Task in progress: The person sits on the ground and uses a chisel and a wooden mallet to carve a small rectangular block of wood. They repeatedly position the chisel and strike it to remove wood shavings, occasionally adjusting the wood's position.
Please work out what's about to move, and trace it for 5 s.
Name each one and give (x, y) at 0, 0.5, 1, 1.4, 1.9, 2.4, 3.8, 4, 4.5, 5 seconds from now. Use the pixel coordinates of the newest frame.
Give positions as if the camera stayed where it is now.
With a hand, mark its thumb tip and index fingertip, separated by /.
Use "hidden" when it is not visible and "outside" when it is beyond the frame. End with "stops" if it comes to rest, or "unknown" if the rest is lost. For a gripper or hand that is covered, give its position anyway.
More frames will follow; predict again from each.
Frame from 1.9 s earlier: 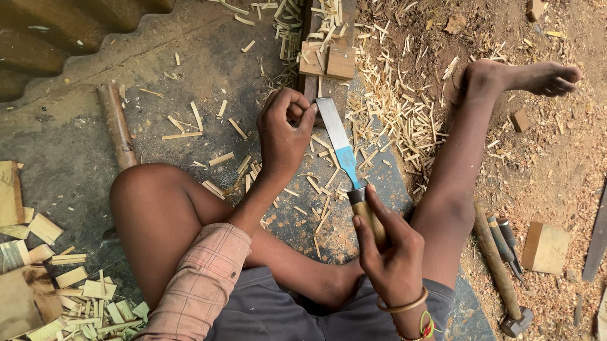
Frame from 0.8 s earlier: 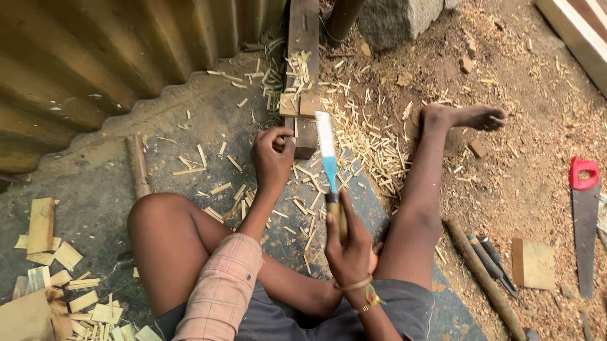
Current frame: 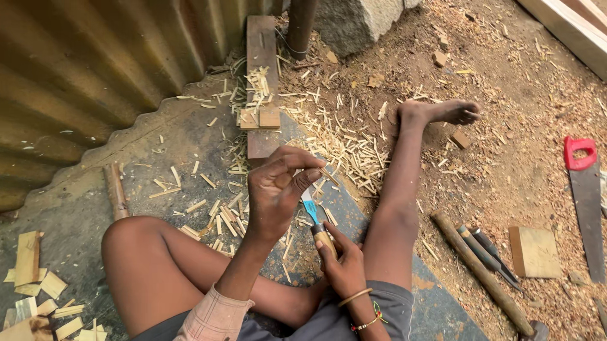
blue chisel with wooden handle: (315, 224) (314, 213) (322, 218) (326, 216) (320, 219) (319, 216) (338, 191) (336, 152) (261, 101) (261, 104)
thin wooden peg: hidden hidden hidden hidden hidden hidden (263, 162) (265, 152) (270, 143) (270, 148)
left hand: (319, 172)/(320, 162) (365, 175)/(361, 174) (249, 182)/(248, 178) (205, 215)/(198, 199) (198, 203)/(200, 199) (204, 197)/(204, 192) (261, 164)/(261, 156) (262, 153)/(262, 147) (264, 152)/(264, 143) (266, 150)/(266, 142)
right hand: (319, 242)/(325, 221) (321, 245)/(329, 225) (324, 242)/(334, 222) (328, 244)/(338, 223) (322, 244)/(330, 223) (323, 244)/(331, 221) (332, 199)/(337, 171) (320, 142)/(343, 130) (247, 80)/(272, 93) (252, 74)/(270, 85)

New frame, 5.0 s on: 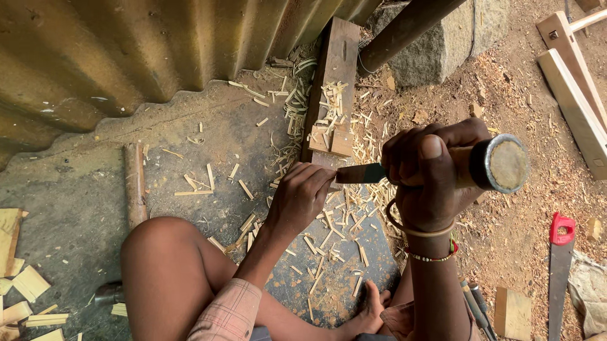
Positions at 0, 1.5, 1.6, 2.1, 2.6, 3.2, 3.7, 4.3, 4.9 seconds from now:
blue chisel with wooden handle: (422, 170) (432, 164) (431, 156) (420, 162) (430, 164) (408, 151) (419, 152) (412, 160) (402, 163)
right hand: (432, 138)/(436, 150) (397, 133)/(406, 147) (397, 128)/(408, 143) (373, 137)/(390, 143) (409, 137)/(425, 145) (386, 127)/(400, 128) (396, 123)/(412, 126) (391, 134)/(407, 140) (382, 139)/(401, 142)

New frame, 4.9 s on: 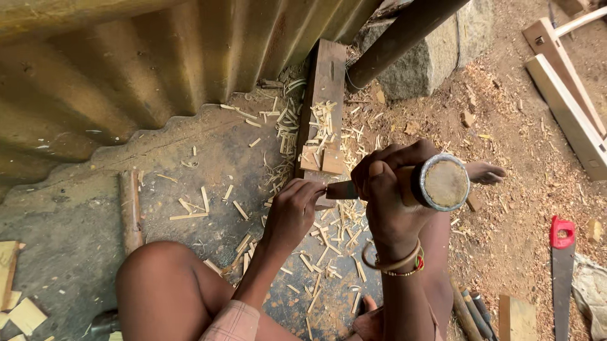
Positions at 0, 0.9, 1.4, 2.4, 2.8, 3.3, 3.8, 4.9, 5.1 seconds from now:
blue chisel with wooden handle: (394, 187) (405, 183) (445, 192) (387, 171) (381, 175) (384, 213) (355, 254) (328, 245) (330, 247)
thin wooden peg: (324, 189) (333, 191) (339, 184) (326, 188) (323, 191) (318, 196) (311, 194) (309, 181) (313, 179)
left hand: (314, 195)/(323, 183) (323, 196)/(333, 185) (324, 195)/(332, 184) (312, 193)/(324, 180) (313, 198)/(321, 186) (312, 189)/(315, 181) (304, 187)/(307, 179) (309, 183)/(309, 172) (314, 178)/(319, 169)
right hand: (373, 162)/(392, 166) (404, 157)/(421, 162) (423, 160)/(440, 167) (372, 147)/(386, 147) (367, 158)/(377, 155) (382, 186)/(390, 189) (411, 233)/(433, 215) (341, 258)/(337, 252) (337, 271)/(331, 267)

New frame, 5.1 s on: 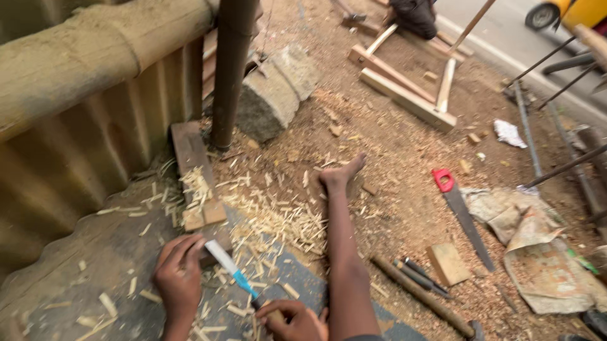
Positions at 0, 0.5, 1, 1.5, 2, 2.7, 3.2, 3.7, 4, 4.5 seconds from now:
blue chisel with wooden handle: (253, 295) (269, 275) (276, 275) (258, 278) (261, 276) (260, 277) (269, 279) stops
thin wooden peg: (202, 245) (206, 235) (207, 236) (207, 236) (215, 231) stops
left hand: (195, 245)/(196, 236) (199, 248)/(201, 243) (218, 250)/(217, 247) (208, 245)/(201, 249) (217, 241)/(206, 249) (219, 243)/(208, 251) (219, 244)/(215, 240) (220, 243)/(217, 240) (219, 243)/(216, 241) (217, 245)/(213, 246)
right hand: (267, 313)/(264, 312) (278, 298)/(273, 296) (284, 300)/(281, 291) (269, 303)/(267, 283) (273, 301)/(268, 272) (271, 298)/(264, 274) (279, 301)/(275, 272) (279, 301)/(275, 274) stops

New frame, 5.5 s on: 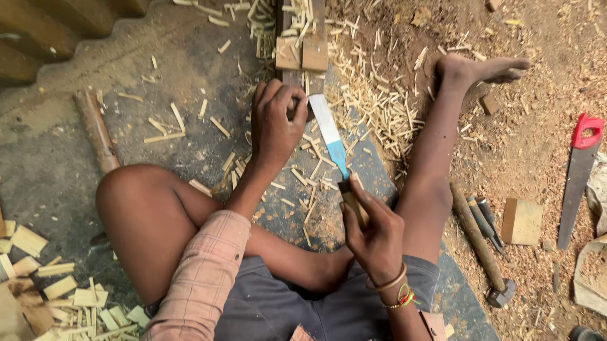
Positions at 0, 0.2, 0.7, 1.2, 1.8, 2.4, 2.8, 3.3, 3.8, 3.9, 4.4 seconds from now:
thin wooden peg: (306, 83) (308, 85) (306, 85) (301, 84) (302, 86) (306, 85) (306, 83) (302, 84) (164, 43) outside outside
left hand: (300, 104)/(299, 103) (302, 102)/(299, 101) (298, 105)/(296, 103) (298, 106)/(299, 94) (299, 104)/(298, 94) (300, 102)/(300, 90) (303, 103)/(301, 95) (299, 101)/(296, 92) (171, 101)/(171, 84) (25, 135)/(29, 118) (229, 181)/(214, 171)
right hand: (345, 205)/(351, 177) (349, 208)/(355, 179) (340, 199)/(346, 171) (341, 199)/(353, 172) (348, 206)/(363, 181) (344, 204)/(359, 177) (347, 203)/(361, 177) (345, 199)/(359, 174) stops

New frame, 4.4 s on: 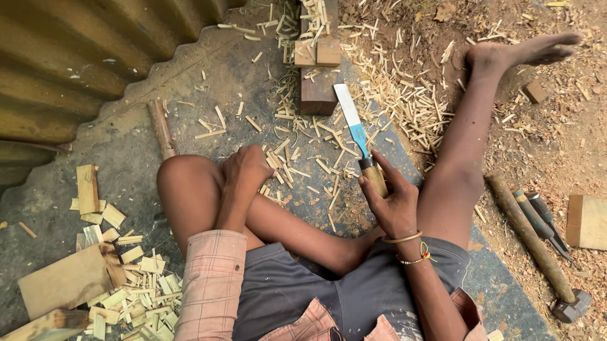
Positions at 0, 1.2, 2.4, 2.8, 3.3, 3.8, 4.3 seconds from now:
blue chisel with wooden handle: (365, 153) (396, 172) (410, 123) (433, 131) (388, 69) (370, 59) (365, 54)
thin wooden peg: hidden (322, 138) (323, 96) (334, 102) stops
left hand: (270, 170)/(258, 163) (315, 152)/(317, 135) (318, 98)/(320, 88) (326, 107)/(331, 97) stops
right hand: (361, 179)/(375, 149) (425, 193)/(397, 176) (393, 148)/(419, 115) (415, 114)/(445, 101) (374, 43)/(393, 61) (353, 31)/(372, 47) (343, 28)/(363, 46)

